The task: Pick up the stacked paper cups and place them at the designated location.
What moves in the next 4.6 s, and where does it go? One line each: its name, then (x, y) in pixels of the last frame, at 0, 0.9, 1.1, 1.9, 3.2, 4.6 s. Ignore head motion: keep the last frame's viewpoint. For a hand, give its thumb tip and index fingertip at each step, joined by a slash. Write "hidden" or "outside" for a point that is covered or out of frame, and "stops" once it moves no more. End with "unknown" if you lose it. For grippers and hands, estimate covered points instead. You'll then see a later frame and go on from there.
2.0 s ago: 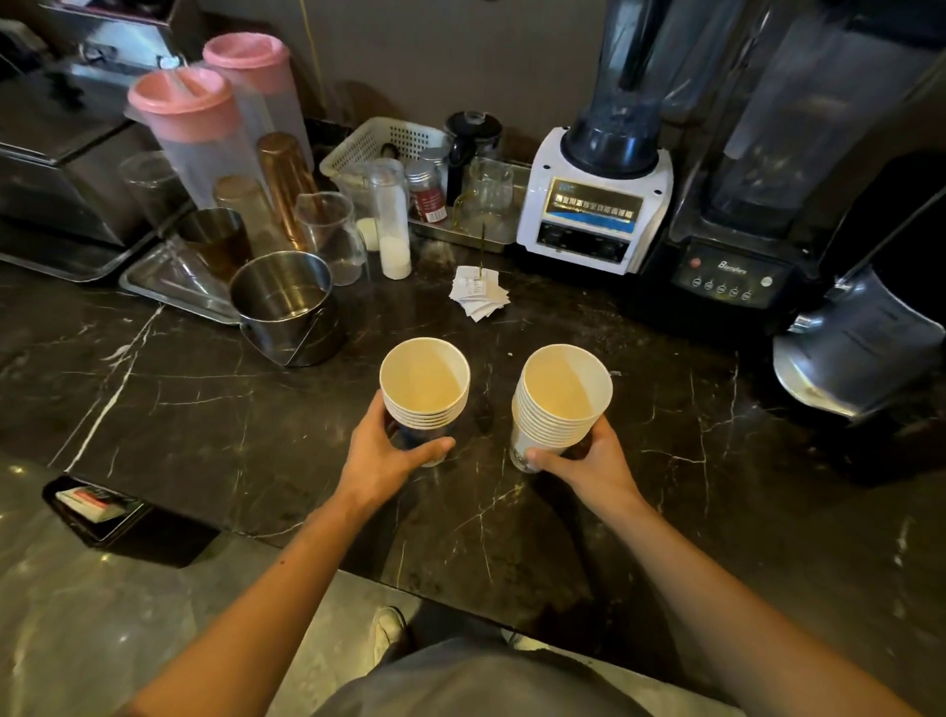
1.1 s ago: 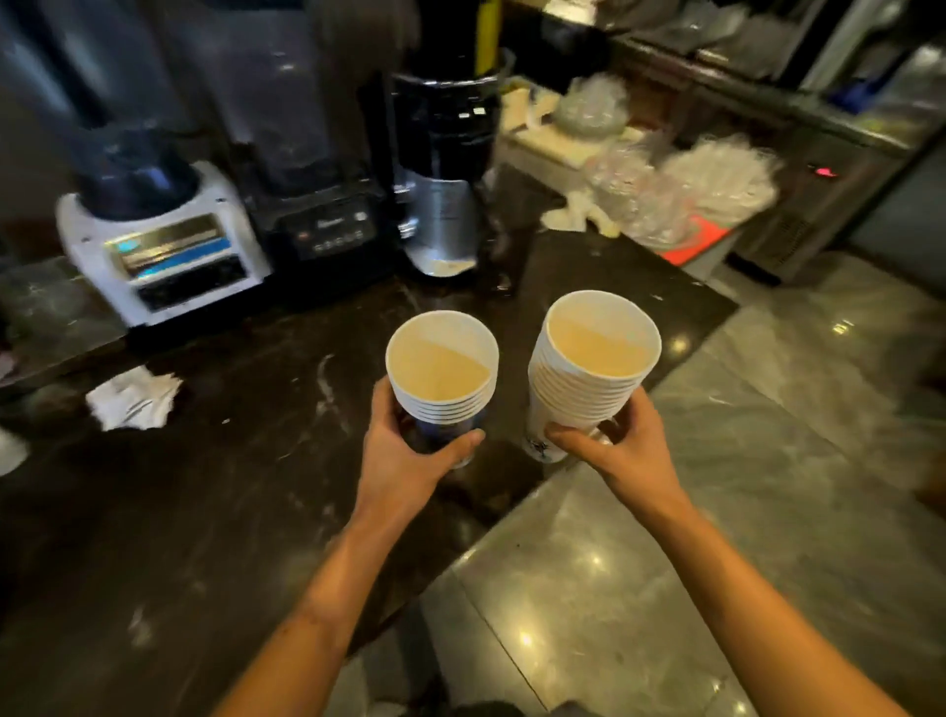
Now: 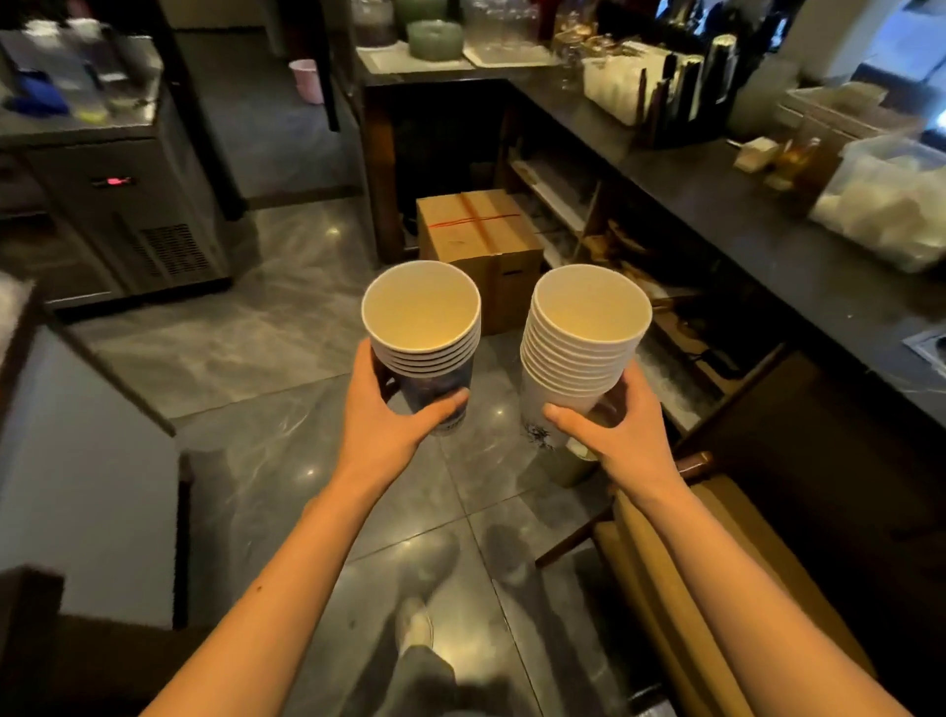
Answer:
stack of blue paper cups: (426, 349) (530, 134) (556, 103) (605, 71) (626, 72) (651, 94)
stack of white paper cups: (578, 356) (605, 137) (625, 111) (655, 64) (698, 75) (707, 87)
left hand: (464, 401)/(402, 327) (542, 131)/(524, 93) (565, 101)/(553, 59) (606, 57)/(606, 38) (646, 41)/(656, 29) (676, 49)/(655, 75)
right hand: (547, 409)/(585, 340) (579, 149)/(619, 131) (598, 117)/(638, 108) (632, 66)/(666, 66) (681, 78)/(704, 80) (689, 88)/(712, 93)

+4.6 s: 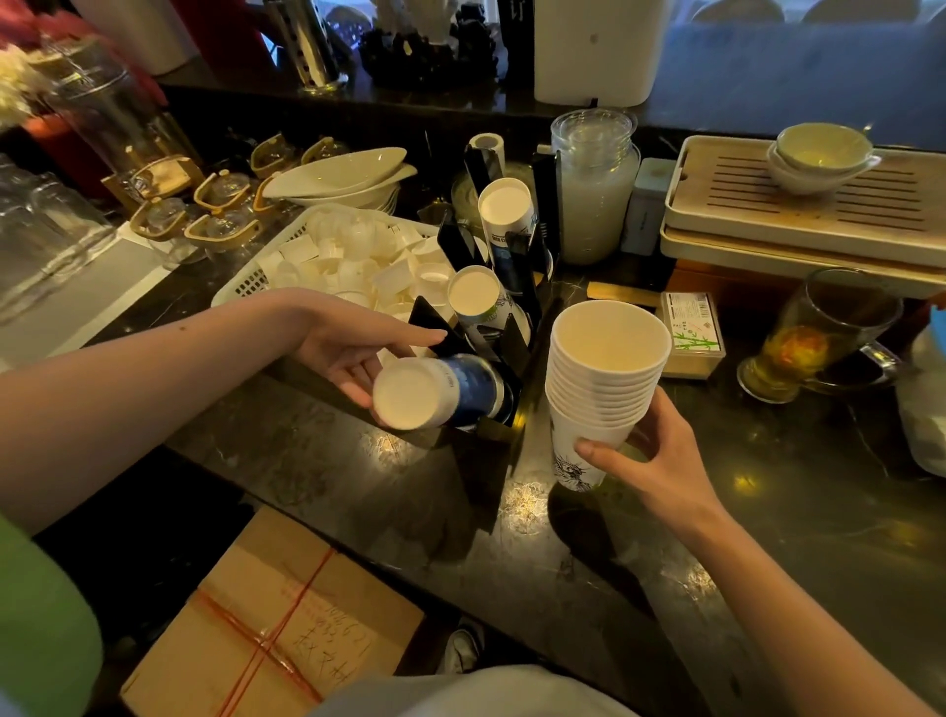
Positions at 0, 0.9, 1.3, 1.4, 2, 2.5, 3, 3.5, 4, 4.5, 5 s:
stack of blue paper cups: (440, 392) (466, 389) stops
stack of white paper cups: (600, 393) (587, 353) (556, 318) (547, 309) (475, 292) (441, 184) (443, 216) (457, 248) (458, 284) (454, 278) (462, 286)
left hand: (446, 339)/(420, 367) (440, 389)/(444, 336) (445, 362)/(432, 294) (466, 356)/(433, 252) (465, 331)/(462, 194) (430, 240)/(436, 168) (419, 255)/(435, 201) (452, 281)/(458, 236) (456, 300)/(464, 263) (449, 277)/(468, 257) (442, 254)/(474, 253)
right hand: (574, 450)/(607, 375) (562, 410)/(597, 331) (539, 360)/(583, 274) (537, 342)/(585, 246) (507, 245)/(505, 205) (472, 257)/(482, 176) (471, 282)/(479, 204) (479, 305)/(488, 234) (478, 311)/(477, 282) (472, 256)/(475, 249) (475, 264)/(482, 256)

